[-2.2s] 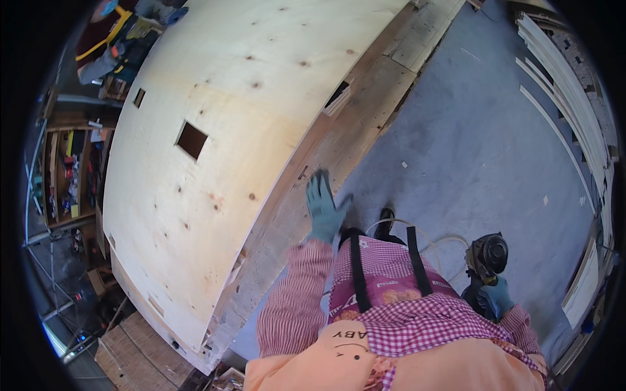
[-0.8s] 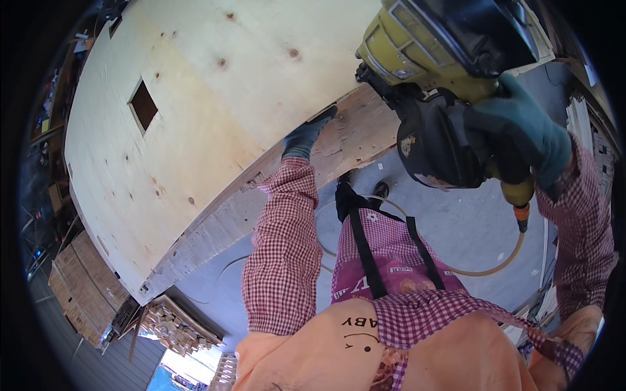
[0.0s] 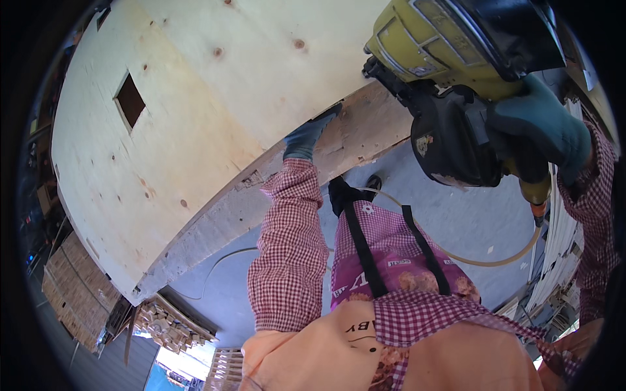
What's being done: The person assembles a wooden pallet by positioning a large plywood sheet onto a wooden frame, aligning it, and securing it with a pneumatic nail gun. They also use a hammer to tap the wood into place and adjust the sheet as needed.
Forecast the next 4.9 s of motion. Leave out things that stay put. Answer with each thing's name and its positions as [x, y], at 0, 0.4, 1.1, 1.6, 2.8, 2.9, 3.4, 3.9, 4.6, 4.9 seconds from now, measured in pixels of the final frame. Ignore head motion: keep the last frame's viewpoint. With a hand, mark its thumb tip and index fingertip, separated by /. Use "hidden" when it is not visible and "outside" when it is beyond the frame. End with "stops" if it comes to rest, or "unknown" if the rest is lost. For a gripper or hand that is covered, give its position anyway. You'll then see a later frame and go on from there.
yellow and black pneumatic nail gun: [465, 90] [467, 93] [464, 97] [466, 89] [455, 148] [454, 152] [440, 129] [449, 138] [445, 136] [450, 135]
left hand: [338, 108]/[320, 91] [330, 121]/[299, 109] [254, 138]/[263, 129] [292, 96]/[258, 67] unknown
right hand: [491, 116]/[484, 116] [491, 129]/[488, 130] [488, 131]/[482, 134] [492, 131]/[490, 133] [459, 191]/[456, 190] [458, 197]/[456, 201] [448, 186]/[448, 185] [456, 190]/[456, 188] [451, 190]/[445, 183] [456, 193]/[449, 178]

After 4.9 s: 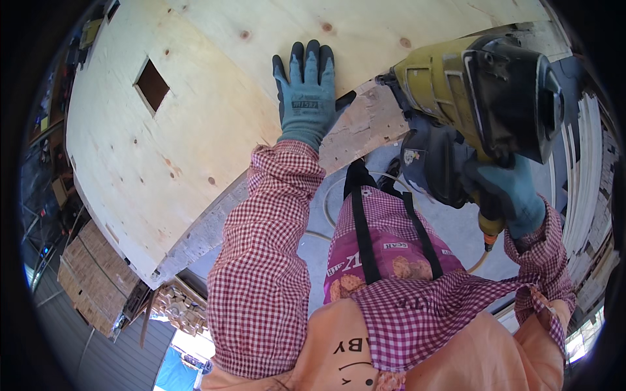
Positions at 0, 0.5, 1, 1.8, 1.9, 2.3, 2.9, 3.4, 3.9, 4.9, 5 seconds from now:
yellow and black pneumatic nail gun: [471, 115] [498, 123] [465, 80] [431, 84] [427, 90] [376, 82] [332, 52] outside outside outside outside
left hand: [351, 92]/[324, 49] [351, 91]/[325, 48] [353, 91]/[328, 49] [356, 94]/[324, 44] [354, 109]/[321, 49] [312, 119]/[275, 76] [304, 122]/[273, 78] [302, 117]/[279, 78] [334, 152]/[296, 124] [188, 285]/[185, 287] [186, 284]/[184, 286]
right hand: [478, 172]/[471, 157] [507, 178]/[504, 174] [510, 169]/[510, 155] [503, 170]/[504, 155] [503, 161]/[499, 143] [466, 130]/[463, 120] [452, 121]/[442, 108] outside [429, 4]/outside [182, 209]/[175, 200] [181, 217]/[174, 209]

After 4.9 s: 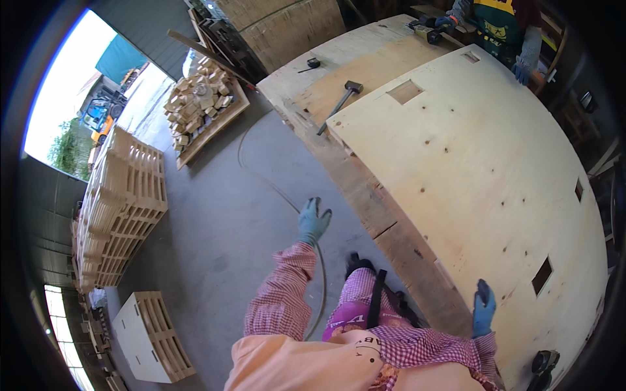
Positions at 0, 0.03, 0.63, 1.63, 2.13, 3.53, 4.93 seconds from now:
metal-handled hammer: [341, 104] [341, 104] [343, 96] [525, 204] outside outside outside
left hand: [329, 212]/[319, 199] [327, 205]/[316, 193] [325, 146]/[320, 144] [432, 224]/[436, 231] [431, 364]/[449, 358] [471, 313]/[497, 314] [471, 313]/[497, 314]
right hand: [479, 295]/[482, 284] [474, 293]/[478, 282] [390, 259]/[398, 252] [456, 269]/[457, 254] outside [484, 380]/[483, 378] [489, 374]/[484, 373]

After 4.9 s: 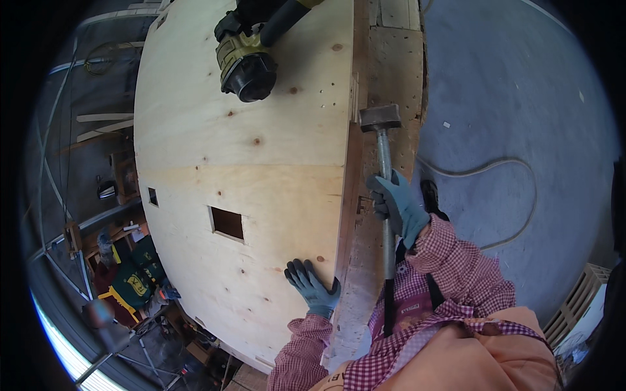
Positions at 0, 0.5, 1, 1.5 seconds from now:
metal-handled hammer: [384, 161] [380, 164] [533, 206] [563, 164]
left hand: [334, 277]/[306, 260] [336, 275]/[307, 258] [348, 250]/[309, 240] [380, 139]/[331, 138]
right hand: [368, 180]/[375, 180] [368, 176]/[373, 183] [523, 217]/[526, 222] [557, 179]/[560, 181]

